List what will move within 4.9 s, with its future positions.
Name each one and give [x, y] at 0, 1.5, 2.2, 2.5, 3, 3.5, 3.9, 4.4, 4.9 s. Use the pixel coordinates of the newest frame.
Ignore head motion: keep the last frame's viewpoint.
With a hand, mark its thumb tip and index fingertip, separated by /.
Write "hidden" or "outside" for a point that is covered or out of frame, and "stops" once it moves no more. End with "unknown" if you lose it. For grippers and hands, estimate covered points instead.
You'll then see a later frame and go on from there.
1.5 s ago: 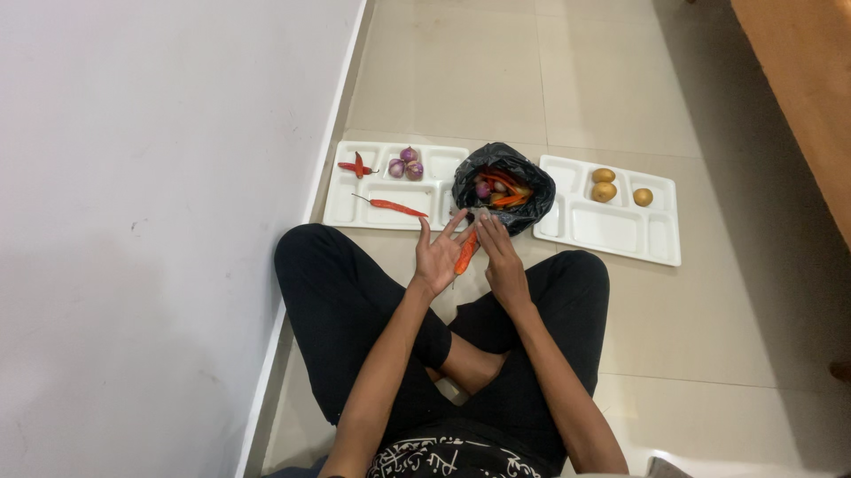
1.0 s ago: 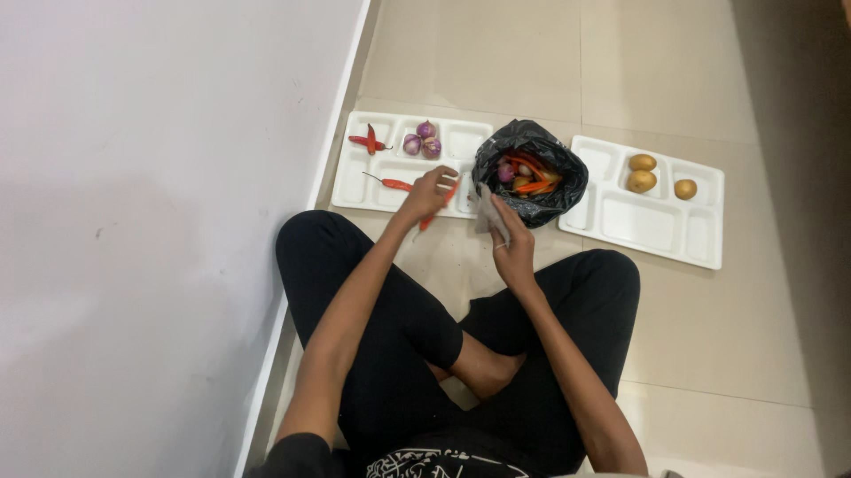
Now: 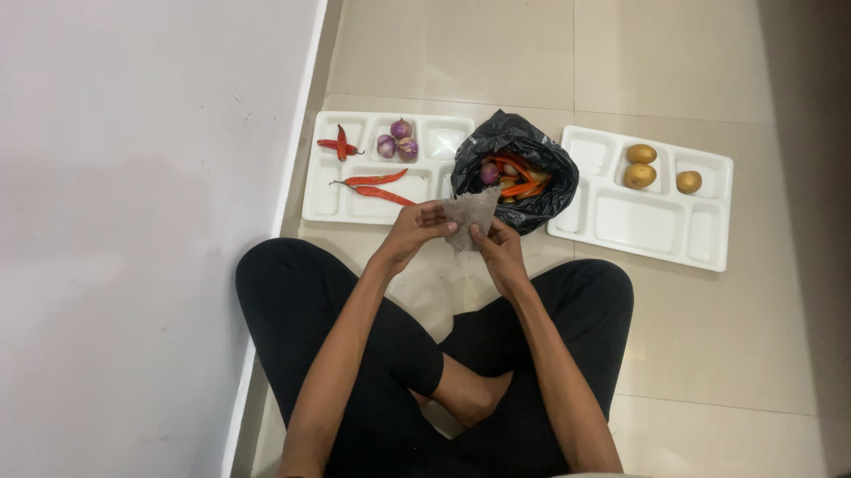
grey wiping cloth: [471, 215] [447, 237] [451, 244] [454, 243] [455, 239] [456, 245] [453, 245] [454, 245] [459, 238]
left hand: [455, 228]/[457, 207] [420, 230]/[437, 221] [426, 245]/[431, 232] [426, 251]/[431, 247] [433, 229]/[429, 228] [448, 239]/[427, 229] [433, 238]/[424, 232] [441, 243]/[434, 231] [447, 232]/[443, 225]
right hand: [474, 228]/[468, 216] [466, 254]/[455, 240] [466, 255]/[474, 235] [477, 262]/[477, 252] [472, 239]/[474, 233] [476, 237]/[481, 234] [468, 240]/[486, 231] [463, 250]/[478, 237] [464, 245]/[478, 234]

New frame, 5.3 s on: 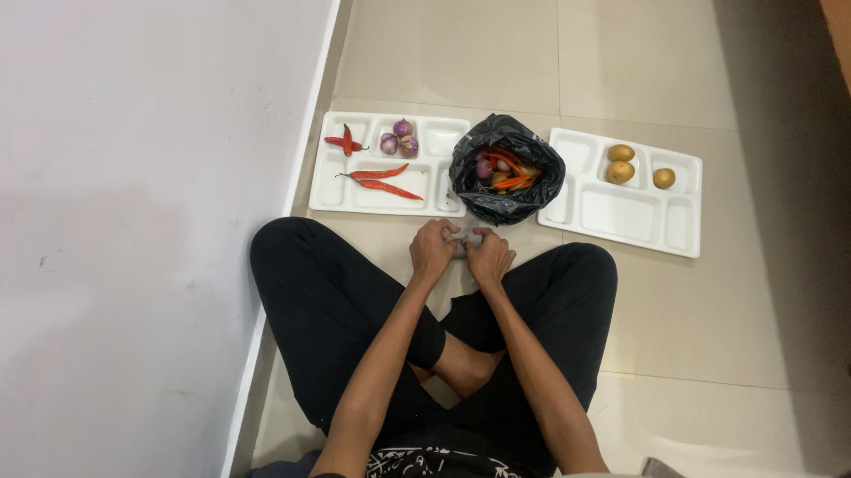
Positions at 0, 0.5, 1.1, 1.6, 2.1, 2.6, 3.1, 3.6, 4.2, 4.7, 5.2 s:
left hand: [454, 244]/[450, 234] [453, 244]/[446, 233] [450, 243]/[439, 231] [444, 251]/[438, 244] [458, 242]/[439, 235] [459, 238]/[448, 236] [462, 241]/[455, 236] [467, 256]/[465, 239] [457, 254]/[458, 237] [451, 240]/[450, 234] [444, 239]/[450, 236]

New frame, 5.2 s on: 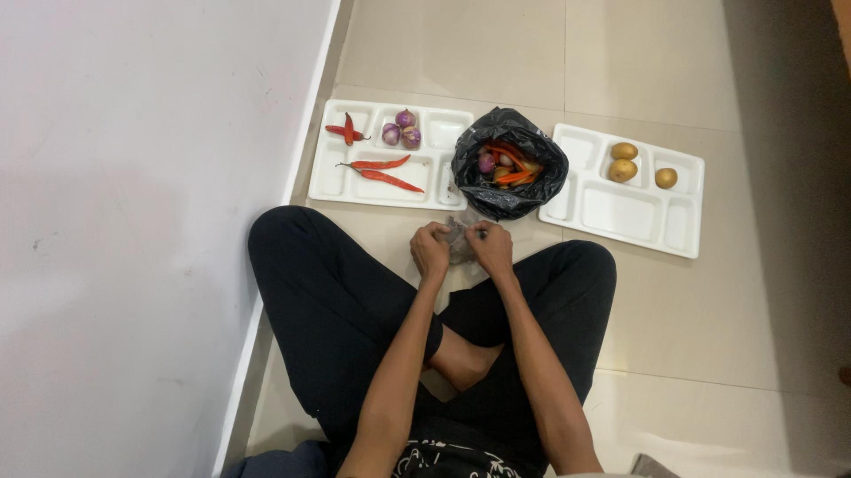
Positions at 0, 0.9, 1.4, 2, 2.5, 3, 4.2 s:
grey wiping cloth: [459, 239] [454, 237] [460, 238] [455, 237] [456, 236] [458, 235] [528, 219]
left hand: [439, 233]/[445, 230] [434, 232]/[430, 236] [461, 249]/[453, 229] [438, 232]/[437, 227] [446, 224]/[443, 223] [451, 239]/[433, 219] [473, 174]/[488, 168]
right hand: [467, 230]/[472, 229] [465, 231]/[469, 229] [464, 229]/[469, 229] [468, 234]/[472, 223] [462, 234]/[467, 226] [462, 240]/[484, 230] [529, 217]/[535, 209]

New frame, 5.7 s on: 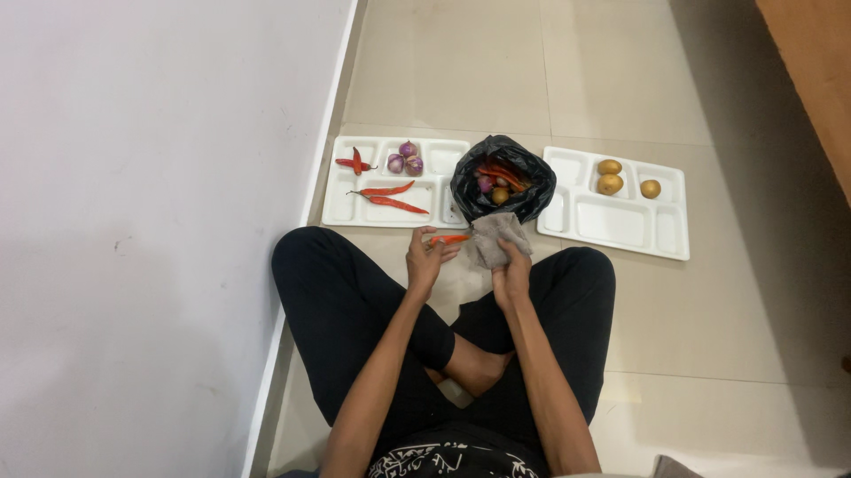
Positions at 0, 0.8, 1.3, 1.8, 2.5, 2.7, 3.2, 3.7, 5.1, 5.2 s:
grey wiping cloth: [497, 239] [460, 234] [463, 234] [468, 234] [455, 239] [456, 248] [460, 246] [454, 247] [469, 242] [457, 245]
orange-red chili pepper: [451, 239] hidden hidden hidden [470, 223] [470, 224] [470, 225] [470, 227] [451, 230] [451, 230]
left hand: [442, 238]/[438, 231] [437, 231]/[455, 228] [428, 223]/[459, 222] [431, 223]/[464, 224] [426, 222]/[458, 224] [431, 225]/[459, 227] [430, 225]/[459, 225] [421, 221]/[451, 223] [429, 216]/[464, 219] [426, 216]/[461, 219]
right hand: [503, 240]/[503, 229] [466, 252]/[450, 226] [468, 250]/[452, 225] [473, 253]/[459, 224] [463, 259]/[445, 231] [472, 251]/[454, 227] [466, 249]/[454, 224] [466, 255]/[445, 229] [475, 250]/[465, 218] [470, 257]/[452, 226]

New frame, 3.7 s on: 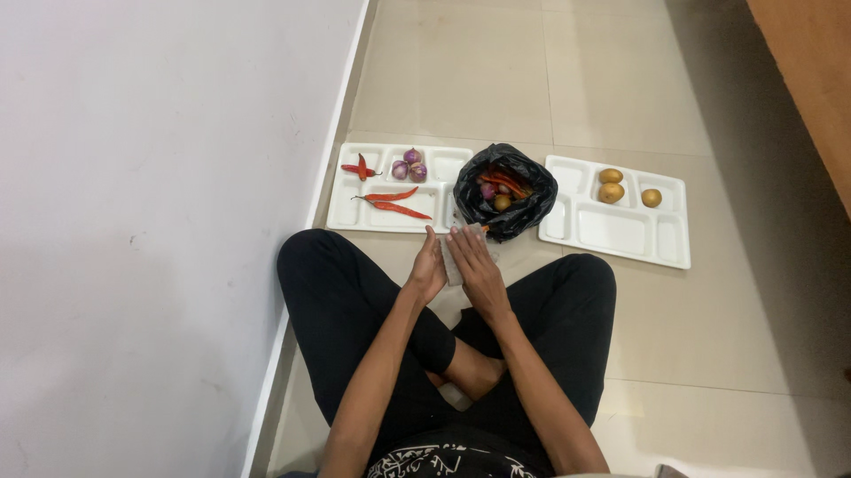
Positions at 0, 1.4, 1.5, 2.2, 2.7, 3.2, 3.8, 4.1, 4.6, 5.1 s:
grey wiping cloth: [457, 252] [472, 248] [460, 250] [472, 249] [458, 253] [468, 249] [460, 253] [465, 251] [460, 253] [477, 248]
orange-red chili pepper: [473, 234] [455, 236] [455, 236] [457, 238] [473, 232] [452, 239] [452, 239] [452, 239] [456, 239] [459, 239]
right hand: [469, 261]/[449, 235] [478, 256]/[469, 224] [473, 263]/[456, 232] [485, 258]/[471, 224] [474, 265]/[451, 235] [480, 261]/[462, 229] [477, 268]/[455, 234] [478, 264]/[462, 230] [476, 263]/[454, 233] [487, 260]/[474, 225]

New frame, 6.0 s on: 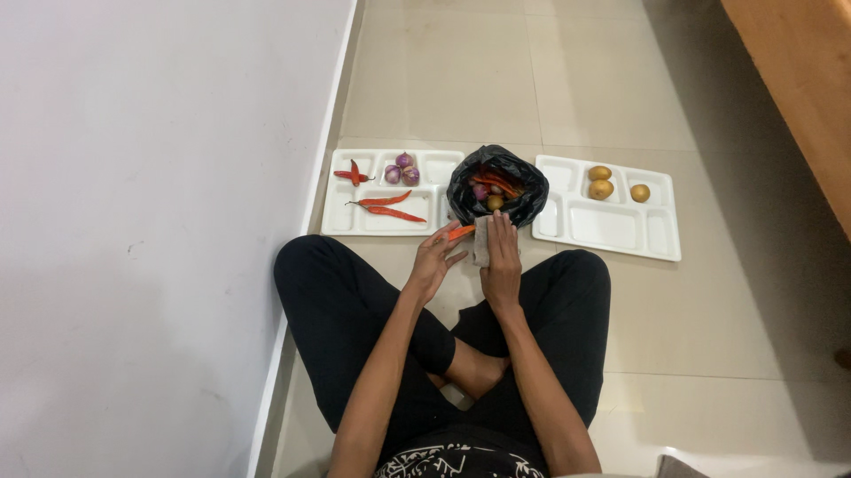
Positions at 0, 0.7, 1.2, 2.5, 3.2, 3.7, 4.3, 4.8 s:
grey wiping cloth: [485, 242] [473, 245] [465, 247] [466, 251] [461, 258] [468, 251] [448, 261] [467, 255]
orange-red chili pepper: [460, 232] [458, 234] hidden [451, 246] [456, 233] [452, 245] [469, 238] [448, 247]
left hand: [446, 233]/[458, 225] [452, 235]/[461, 229] [447, 233]/[461, 218] [429, 224]/[465, 225] [415, 222]/[463, 223] stops
right hand: [496, 259]/[490, 216] [486, 257]/[471, 221] [473, 260]/[462, 224] [474, 260]/[460, 226] [478, 263]/[450, 236] [479, 258]/[464, 226] [466, 268]/[440, 244] [480, 260]/[457, 232]

